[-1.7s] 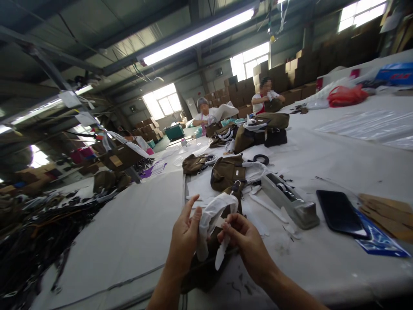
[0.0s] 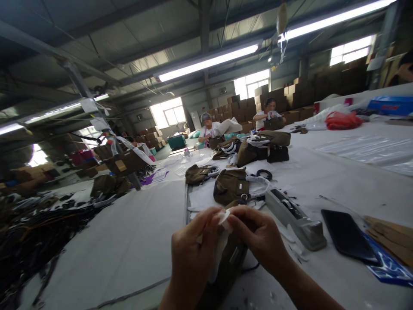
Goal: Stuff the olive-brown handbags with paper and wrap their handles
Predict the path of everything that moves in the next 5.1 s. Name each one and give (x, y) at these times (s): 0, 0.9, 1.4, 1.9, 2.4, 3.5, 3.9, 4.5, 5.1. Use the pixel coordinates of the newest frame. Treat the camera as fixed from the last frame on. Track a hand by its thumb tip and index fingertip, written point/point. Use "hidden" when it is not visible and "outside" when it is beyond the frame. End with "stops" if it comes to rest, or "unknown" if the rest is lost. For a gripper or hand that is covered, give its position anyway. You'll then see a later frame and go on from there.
olive-brown zippered handbag: (226, 263) (228, 259) (224, 251) (217, 263) stops
white serrated handle tie: (224, 219) (235, 253) (229, 269) (221, 288) stops
left hand: (219, 220)/(223, 211) (231, 230)/(225, 220) (218, 222)/(209, 206) outside/(245, 302) outside (257, 278)/(246, 262) (255, 284)/(254, 277) (263, 291)/(253, 277) (262, 292)/(252, 278)
right hand: (228, 218)/(225, 219) (259, 254)/(246, 248) (300, 265)/(288, 254) (290, 270)/(282, 265) (321, 281)/(315, 278) (272, 288)/(271, 295) (275, 300)/(274, 309) (283, 283)/(275, 278) (279, 283)/(270, 276)

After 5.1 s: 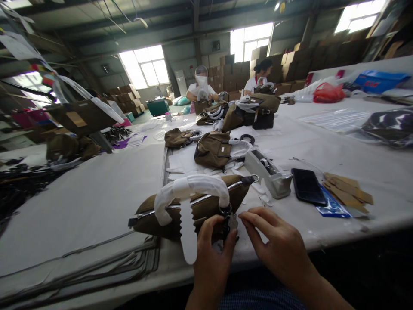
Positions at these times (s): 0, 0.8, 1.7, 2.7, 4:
left hand: (230, 230)/(223, 221) (212, 220)/(214, 215) (232, 226)/(233, 226) (231, 225)/(233, 226) (237, 227)/(241, 230)
right hand: (247, 222)/(240, 218) (239, 214)/(234, 212) (261, 221)/(257, 219) (250, 215)/(246, 208) (245, 226)/(241, 223)

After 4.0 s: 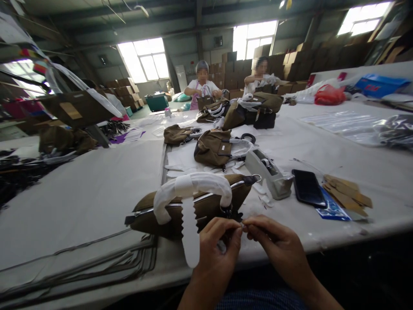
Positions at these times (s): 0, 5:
olive-brown zippered handbag: (188, 211) (179, 204)
left hand: (240, 229)/(244, 232) (219, 219)/(216, 217)
right hand: (248, 228)/(243, 225) (229, 207)/(220, 213)

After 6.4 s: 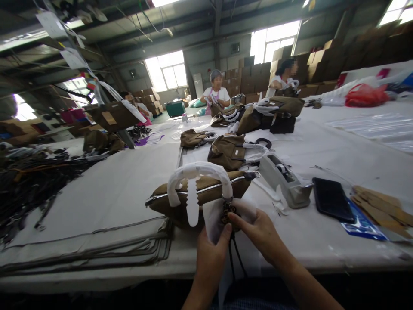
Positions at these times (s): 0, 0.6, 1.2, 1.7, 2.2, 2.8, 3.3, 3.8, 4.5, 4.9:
white wrapping paper sheet: (219, 226) (235, 243) (225, 227) (227, 217) (224, 241) (221, 226) (220, 226) (219, 226) (221, 238) (220, 237)
piece of clear tape: hidden hidden hidden hidden hidden hidden hidden (304, 193) (234, 224) (224, 211)
left hand: (229, 224)/(225, 211) (224, 223)/(222, 212) (221, 229)/(213, 203) (228, 229)/(216, 202) (224, 224)/(223, 217) (226, 220)/(221, 217) (225, 221)/(220, 216) (222, 220)/(217, 217) (227, 221)/(224, 217) (227, 222)/(223, 216)
right hand: (230, 215)/(227, 206) (236, 219)/(231, 212) (229, 213)/(235, 223) (229, 220)/(236, 230) (227, 213)/(232, 225) (298, 171)/(301, 182) (317, 172)/(307, 175) (308, 192)/(306, 195) (236, 219)/(239, 228) (225, 207)/(235, 216)

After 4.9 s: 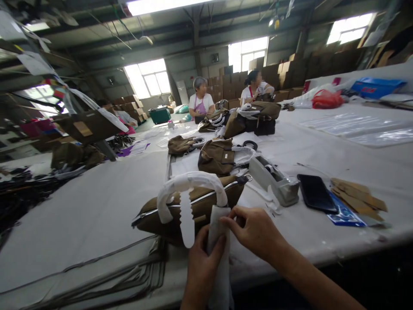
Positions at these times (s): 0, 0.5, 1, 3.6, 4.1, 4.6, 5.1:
white wrapping paper sheet: (219, 251) (221, 248) (224, 254) (217, 255) (220, 256) (222, 263) (225, 264)
piece of clear tape: (221, 221) (230, 227) hidden hidden hidden hidden hidden
piece of clear tape: hidden hidden hidden (288, 212) (219, 272) (227, 272) (228, 277)
left hand: (225, 234)/(221, 226) (225, 234)/(225, 231) (227, 232)/(225, 230) (218, 267)/(209, 259) (222, 279)/(214, 262) (224, 280)/(217, 263) (230, 288)/(229, 284)
right hand: (222, 217)/(233, 225) (236, 217)/(232, 227) (235, 254)/(229, 244) (289, 207)/(289, 209) (219, 272)/(223, 283) (223, 272)/(232, 270) (233, 273)/(235, 267)

